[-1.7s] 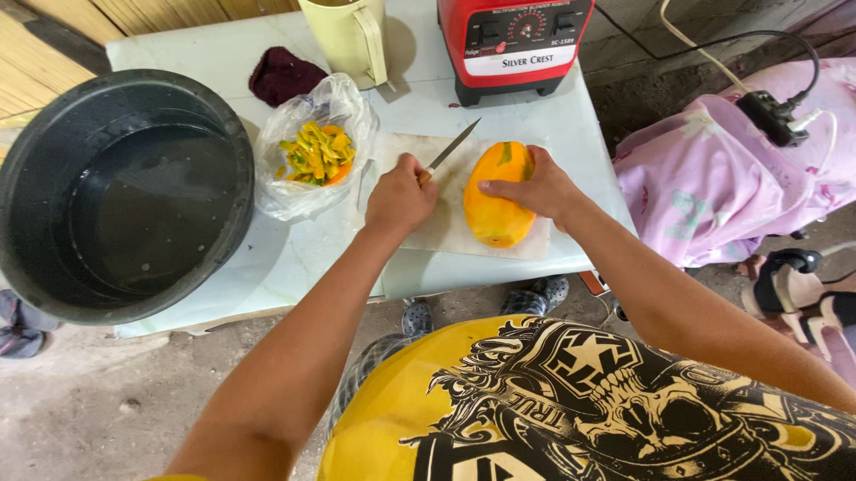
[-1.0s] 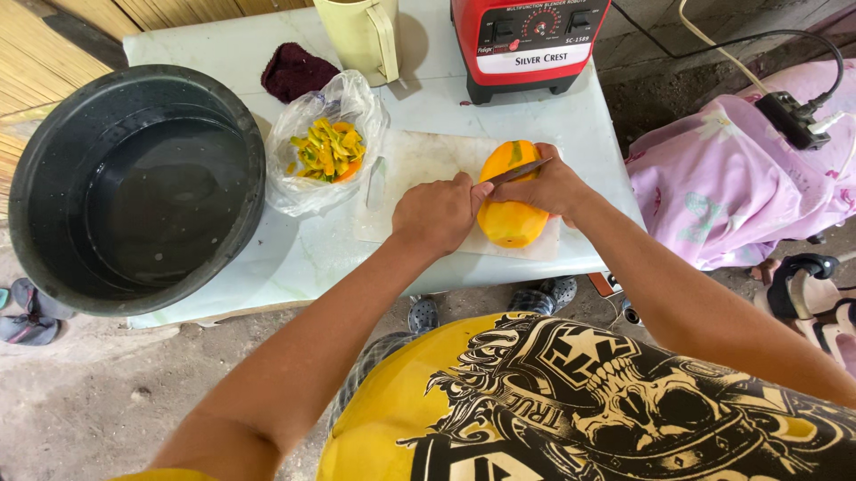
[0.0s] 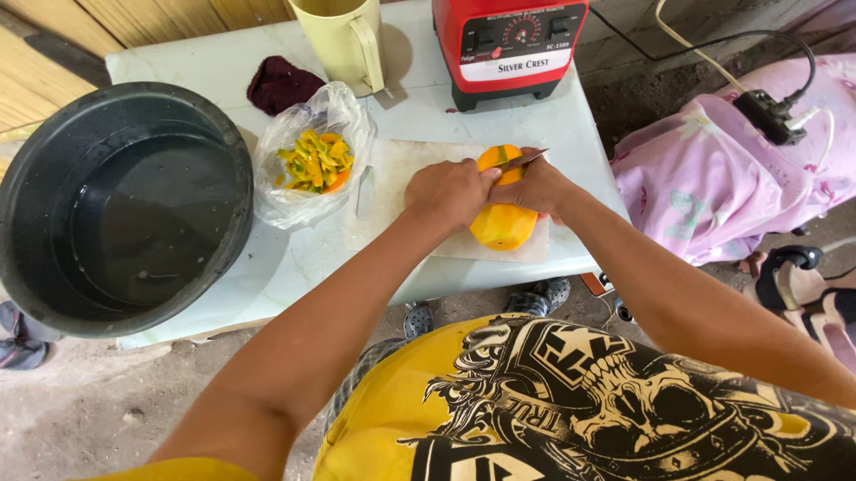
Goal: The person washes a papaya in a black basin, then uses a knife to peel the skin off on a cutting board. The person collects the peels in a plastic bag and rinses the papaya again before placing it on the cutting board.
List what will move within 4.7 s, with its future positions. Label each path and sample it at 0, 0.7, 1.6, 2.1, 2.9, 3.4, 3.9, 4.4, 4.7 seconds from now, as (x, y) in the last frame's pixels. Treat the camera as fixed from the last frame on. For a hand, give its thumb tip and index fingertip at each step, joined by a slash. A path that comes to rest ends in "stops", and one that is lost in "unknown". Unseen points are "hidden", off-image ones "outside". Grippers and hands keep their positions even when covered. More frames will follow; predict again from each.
peeled orange papaya: (503, 198) (502, 201) (493, 204) stops
small knife with wooden handle: (498, 170) (477, 151) (463, 173) (465, 173) (466, 184) (450, 179) (468, 185) (481, 166) (488, 153)
small piece of papaya peel: hidden (477, 139) (454, 134) stops
left hand: (495, 170)/(466, 187) (480, 154)/(465, 170) (459, 175)/(454, 205) (458, 171)/(445, 200) (461, 185)/(440, 211) (453, 169)/(439, 192) (461, 181)/(445, 212) (480, 168)/(461, 192) (486, 148)/(469, 169)
right hand: (481, 197)/(511, 161) (481, 213)/(516, 154) (479, 190)/(520, 166) (472, 203)/(511, 165) (468, 204)/(509, 164) (467, 209)/(509, 162) (466, 203)/(510, 161) (472, 188)/(515, 159) (475, 186)/(514, 158)

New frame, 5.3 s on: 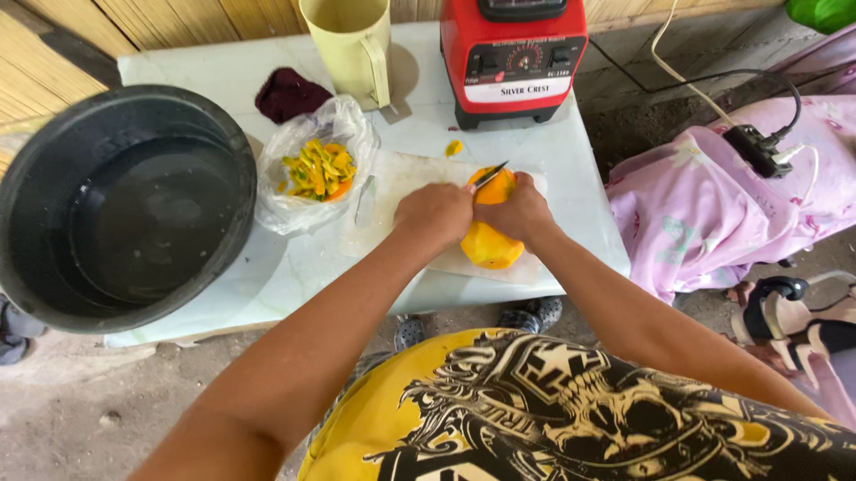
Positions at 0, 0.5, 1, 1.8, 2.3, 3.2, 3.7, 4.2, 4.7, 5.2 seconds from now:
peeled orange papaya: (492, 218) (495, 221) (501, 234) (508, 215) (503, 213) (505, 210) (505, 207) (505, 208) stops
small knife with wooden handle: (473, 187) (453, 201) (465, 205) (472, 187) (489, 198) (512, 204) (500, 209) (502, 200) (485, 174) (497, 187)
left hand: (472, 187)/(456, 206) (451, 192)/(437, 217) (475, 206)/(460, 235) (480, 193)/(470, 220) (479, 199)/(456, 224) (504, 209)/(472, 232) (494, 214)/(464, 232) (493, 206)/(462, 223) (480, 172)/(463, 194) (489, 190)/(459, 212)
right hand: (470, 207)/(521, 176) (472, 222)/(525, 178) (499, 233)/(525, 209) (498, 231)/(537, 178) (490, 225)/(522, 167) (493, 222)/(518, 162) (494, 219)/(515, 174) (493, 218)/(516, 172) (489, 232)/(511, 169) (488, 230)/(511, 181)

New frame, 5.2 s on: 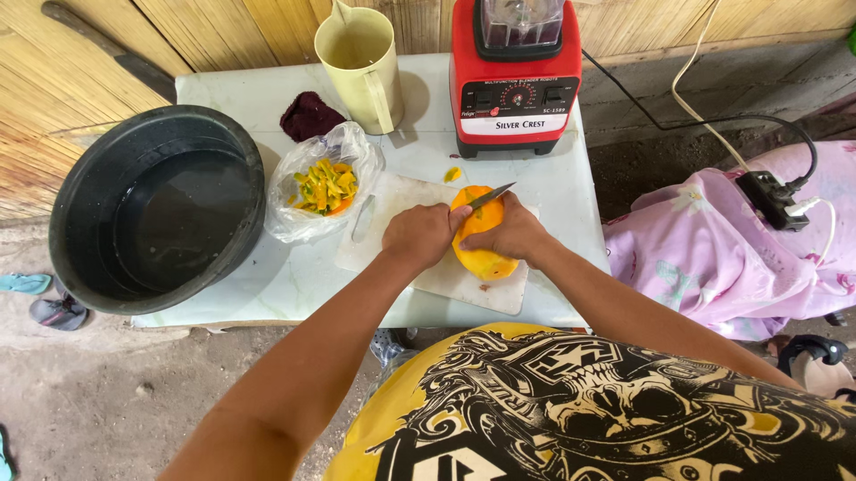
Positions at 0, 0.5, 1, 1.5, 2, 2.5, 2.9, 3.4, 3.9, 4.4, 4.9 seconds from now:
small knife with wooden handle: (471, 207) (467, 213) (478, 194) (457, 206) (441, 207) (434, 224) (406, 241) stops
bunch of papaya peel scraps: (438, 205) (438, 205) (438, 205) (438, 205) (438, 205) (438, 205) (438, 205) (446, 197) (443, 198) (428, 196) (415, 194)
left hand: (465, 210)/(441, 229) (457, 215)/(436, 240) (476, 195)/(453, 221) (451, 209)/(428, 232) (437, 203)/(429, 229) (431, 229)/(417, 228) (437, 219)/(442, 206) (443, 229)/(442, 230) (440, 230)/(443, 224) (434, 208)/(437, 212) (423, 201)/(430, 211)
right hand: (464, 248)/(497, 201) (466, 256)/(498, 201) (462, 252)/(501, 199) (468, 252)/(501, 195) (462, 261)/(500, 193) (477, 241)/(534, 184) (466, 233)/(497, 190) (459, 192)/(457, 190) (460, 194)/(456, 194) (456, 222)/(452, 209) (450, 225)/(449, 207)

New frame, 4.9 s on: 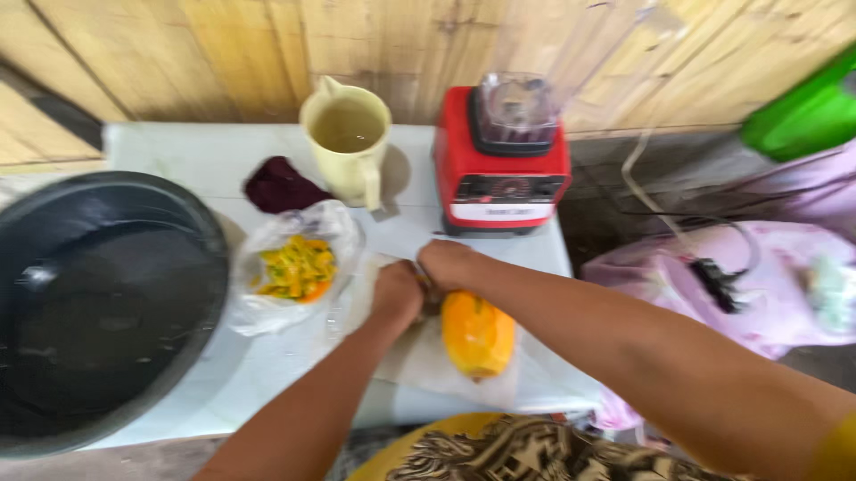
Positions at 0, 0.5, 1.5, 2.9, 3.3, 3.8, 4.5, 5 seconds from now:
peeled orange papaya: (477, 333) (477, 333) (477, 333) (477, 333) (491, 327) (493, 322) (494, 310) (478, 310)
small knife with wooden handle: (402, 331) (402, 331) (402, 331) (402, 331) (402, 331) (426, 321) (420, 311) (427, 307)
bunch of papaya peel scraps: (415, 285) (399, 283) (272, 278) hidden hidden hidden hidden hidden
left hand: (412, 273)/(419, 283) (411, 280)/(408, 278) (293, 259)/(297, 244) (363, 252)/(357, 257) (332, 268)/(322, 255) (412, 325)/(407, 317) (413, 324)/(402, 327) (424, 318)/(412, 324)
right hand: (440, 298)/(437, 278) (444, 272)/(445, 270) (327, 243)/(314, 228) (495, 265)/(491, 249) (490, 324)/(483, 272) (486, 312)/(489, 266) (484, 334)/(500, 250) (468, 339)/(496, 256)

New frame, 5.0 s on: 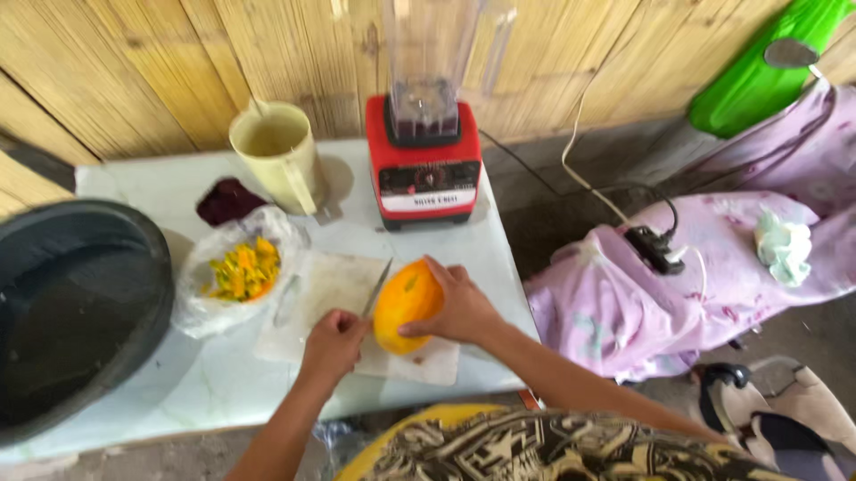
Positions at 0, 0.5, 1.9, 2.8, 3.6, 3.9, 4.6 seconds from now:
small knife with wooden handle: (366, 310) (372, 309) (385, 309) (387, 307) (394, 298) (387, 302) (383, 288)
left hand: (371, 322)/(362, 331) (377, 297)/(373, 317) (390, 311)/(375, 294) (388, 309)/(382, 294) (401, 297)/(391, 286) (394, 303)/(384, 293) (389, 285)/(387, 283)
right hand: (405, 336)/(432, 257) (408, 330)/(427, 253) (399, 317)/(434, 253) (396, 321)/(434, 264) (399, 313)/(436, 262) (397, 313)/(438, 257) (390, 322)/(435, 266)

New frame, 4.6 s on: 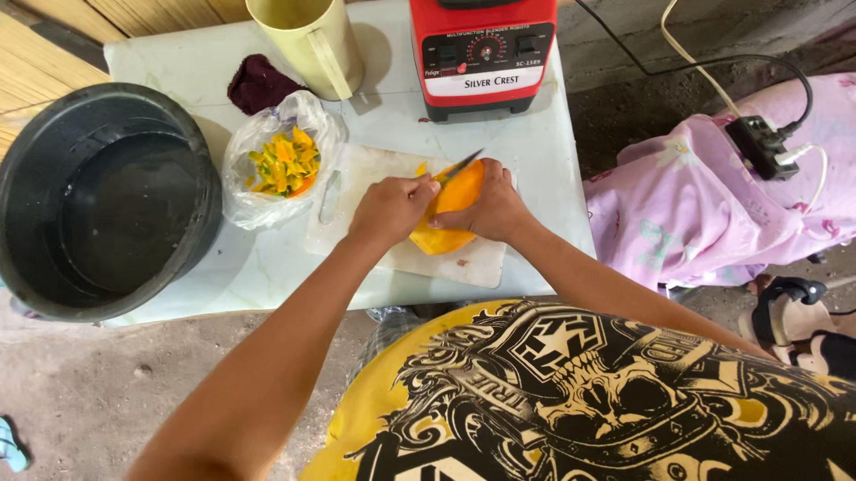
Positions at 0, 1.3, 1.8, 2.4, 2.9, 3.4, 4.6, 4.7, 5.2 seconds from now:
peeled orange papaya: (449, 207) (453, 214) (453, 219) (462, 220) stops
small knife with wooden handle: (440, 182) (363, 204) (352, 190) stops
left hand: (436, 186)/(432, 186) (383, 204)/(364, 204) (381, 202)/(375, 198) (426, 181)/(422, 180) (390, 218)/(388, 214) (403, 194)/(400, 189) (268, 163)/(265, 166) (278, 161)/(275, 158) (406, 193)/(406, 195)
right hand: (436, 227)/(483, 168) (448, 207)/(451, 174) (446, 195)/(450, 190) (455, 205)/(461, 200) (439, 167)/(447, 163) (428, 155)/(440, 154) (287, 143)/(298, 139) (288, 136)/(292, 130) (452, 134)/(453, 134)

